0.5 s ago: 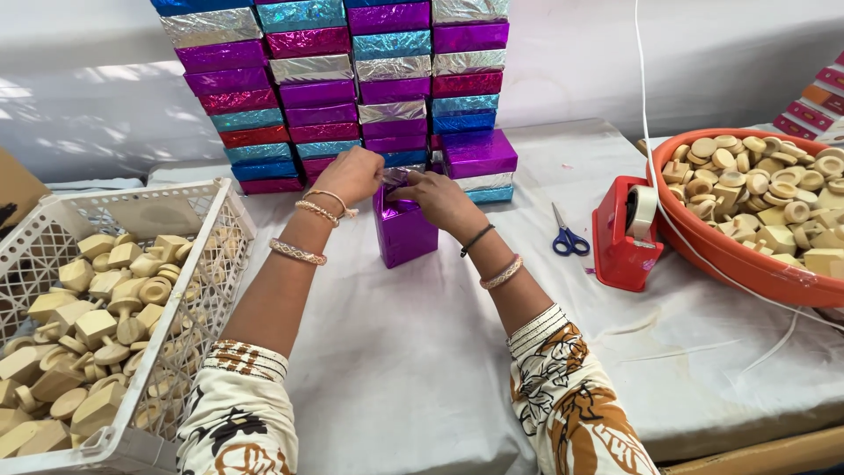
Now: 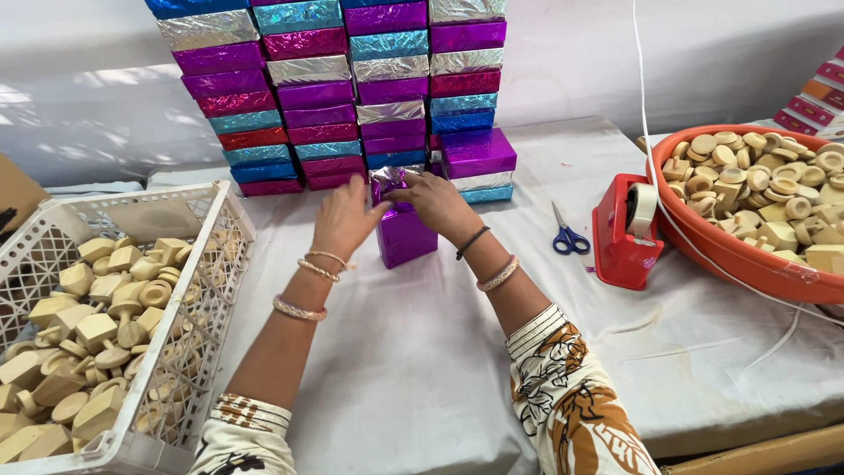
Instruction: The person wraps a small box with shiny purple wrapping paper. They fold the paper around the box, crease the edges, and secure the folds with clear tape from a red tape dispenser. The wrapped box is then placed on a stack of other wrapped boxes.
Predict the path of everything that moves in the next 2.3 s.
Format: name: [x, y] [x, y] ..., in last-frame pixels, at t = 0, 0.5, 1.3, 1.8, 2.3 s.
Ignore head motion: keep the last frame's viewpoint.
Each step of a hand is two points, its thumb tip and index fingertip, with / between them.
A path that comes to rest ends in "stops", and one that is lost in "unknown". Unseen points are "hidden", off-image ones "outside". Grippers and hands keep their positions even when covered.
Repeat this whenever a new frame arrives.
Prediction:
left hand: [386, 203]/[361, 195] [384, 207]/[377, 204] [391, 204]/[393, 202] [422, 225]/[412, 212] [367, 203]/[370, 200]
right hand: [411, 198]/[391, 194] [410, 197]/[386, 193] [418, 188]/[402, 166] [412, 192]/[396, 183] [416, 196]/[393, 192]

